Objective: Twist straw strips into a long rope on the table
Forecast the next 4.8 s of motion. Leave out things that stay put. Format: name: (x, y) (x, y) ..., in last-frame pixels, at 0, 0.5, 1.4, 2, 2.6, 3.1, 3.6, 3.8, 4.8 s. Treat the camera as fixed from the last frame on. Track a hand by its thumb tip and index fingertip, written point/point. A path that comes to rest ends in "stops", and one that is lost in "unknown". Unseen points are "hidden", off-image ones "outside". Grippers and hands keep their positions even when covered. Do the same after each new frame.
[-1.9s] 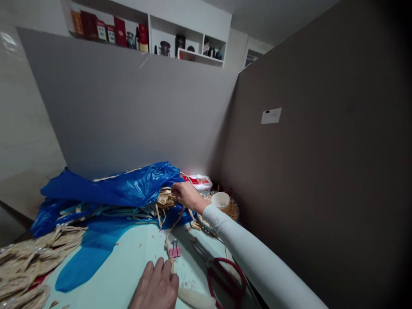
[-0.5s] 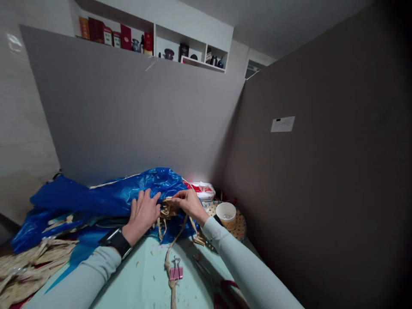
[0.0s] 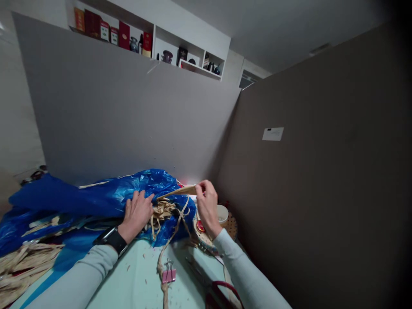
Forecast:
wide straw strip: (180, 191) (184, 194) (199, 279) (218, 236) (265, 245) (250, 245) (242, 250) (238, 248) (223, 276)
split straw strip: hidden hidden hidden (195, 274) (184, 217) (190, 217) (181, 215) (179, 214) (180, 219)
left hand: (148, 204)/(154, 196) (168, 215)/(164, 199) (191, 280)/(184, 283) (185, 266)/(173, 281) (171, 218)/(171, 217) (184, 218)/(182, 211) (169, 220)/(169, 212) (169, 217)/(170, 209) (164, 248)/(160, 243)
right hand: (201, 185)/(199, 190) (216, 211)/(214, 222) (203, 293)/(200, 299) (227, 269)/(226, 265) (260, 248)/(257, 251) (248, 250)/(246, 253) (239, 252)/(237, 256) (237, 254)/(235, 257) (221, 264)/(220, 272)

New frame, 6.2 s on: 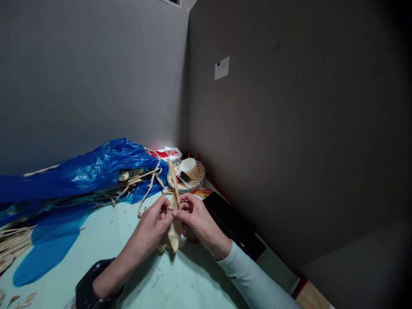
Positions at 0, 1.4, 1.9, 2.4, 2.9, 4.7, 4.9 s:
wide straw strip: (175, 209) (181, 209) (169, 213) (171, 213) (171, 219) (227, 193) (219, 191)
right hand: (169, 213)/(177, 205) (180, 195)/(180, 198) (173, 204)/(177, 199) (165, 209)/(174, 204) (170, 212)/(177, 207) (224, 192)/(224, 196) (214, 185)/(214, 190)

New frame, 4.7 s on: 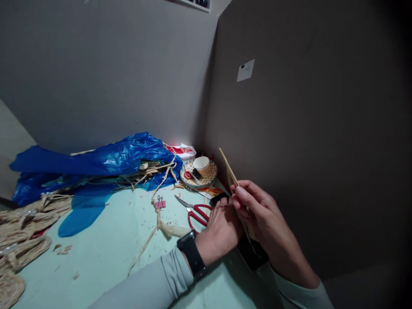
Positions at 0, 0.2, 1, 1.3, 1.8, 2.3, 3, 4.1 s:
wide straw strip: (238, 191) (230, 188) (170, 218) (170, 220) (172, 223) (178, 217) (189, 218) (173, 220)
twisted straw rope: (158, 213) (158, 213) (156, 209) stops
left hand: (251, 213)/(252, 211) (246, 202)/(245, 197) (161, 221)/(159, 223) (158, 223)/(156, 230) (157, 217)/(154, 221) (160, 217)/(154, 228) (162, 219)/(159, 228) (160, 218)/(151, 236)
right hand: (235, 188)/(234, 193) (226, 180)/(224, 187) (168, 225)/(171, 225) (163, 226)/(169, 231) (165, 233)/(167, 237) (174, 223)/(174, 228) (182, 206)/(180, 211) (165, 223)/(169, 230)

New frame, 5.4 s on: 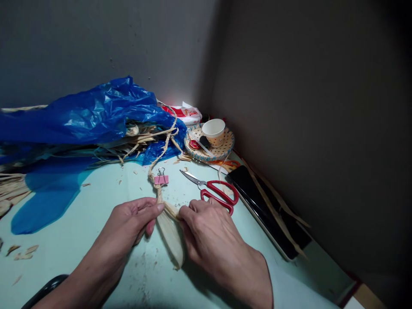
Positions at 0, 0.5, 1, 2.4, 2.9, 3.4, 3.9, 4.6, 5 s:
wide straw strip: (176, 216) (176, 219) (175, 216) (171, 218) (174, 217) (247, 239) (212, 288) (124, 282) (138, 278)
left hand: (167, 204)/(157, 222) (166, 205)/(152, 224) (167, 204)/(154, 223) (167, 205)/(154, 224) (169, 208)/(158, 225) (168, 205)/(167, 220) unknown
right hand: (187, 225)/(183, 230) (180, 223)/(182, 221) (179, 216)/(179, 219) (176, 228)/(175, 232) (177, 218)/(178, 222) (182, 224)/(173, 226) (153, 258)/(147, 226) (155, 209)/(155, 220) (162, 218)/(159, 225)

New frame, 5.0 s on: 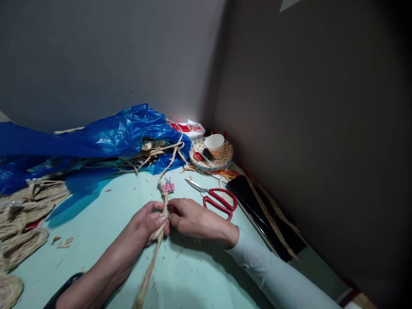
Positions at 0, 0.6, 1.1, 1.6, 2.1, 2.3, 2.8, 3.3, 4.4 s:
wide straw strip: (151, 266) (149, 267) (144, 273) (139, 279) (133, 286) (139, 284) (140, 291) (136, 293) (121, 301)
left hand: (171, 213)/(168, 210) (169, 214)/(165, 218) (170, 224)/(170, 234) (168, 233)/(171, 229) (181, 215)/(174, 221) (177, 214)/(172, 225) (176, 216)/(172, 227) (177, 218)/(172, 223) (174, 221)/(169, 224)
right hand: (170, 219)/(168, 225) (166, 214)/(165, 224) (171, 216)/(168, 221) (173, 214)/(172, 219) (175, 215)/(171, 225) (177, 216)/(171, 225) (178, 223)/(180, 230) (170, 244)/(166, 232) (171, 219)/(169, 230)

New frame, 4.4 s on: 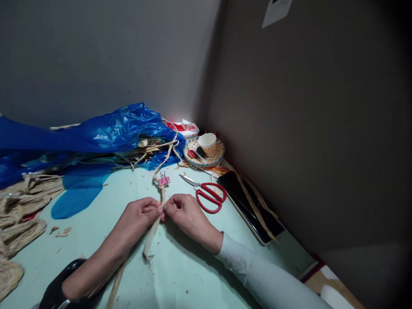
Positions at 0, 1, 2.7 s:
wide straw strip: (120, 276) hidden (190, 262)
left hand: (168, 209)/(164, 212) (162, 223)/(164, 226) (173, 209)/(163, 219)
right hand: (166, 208)/(164, 219) (167, 208)/(164, 216) (176, 212)/(174, 215)

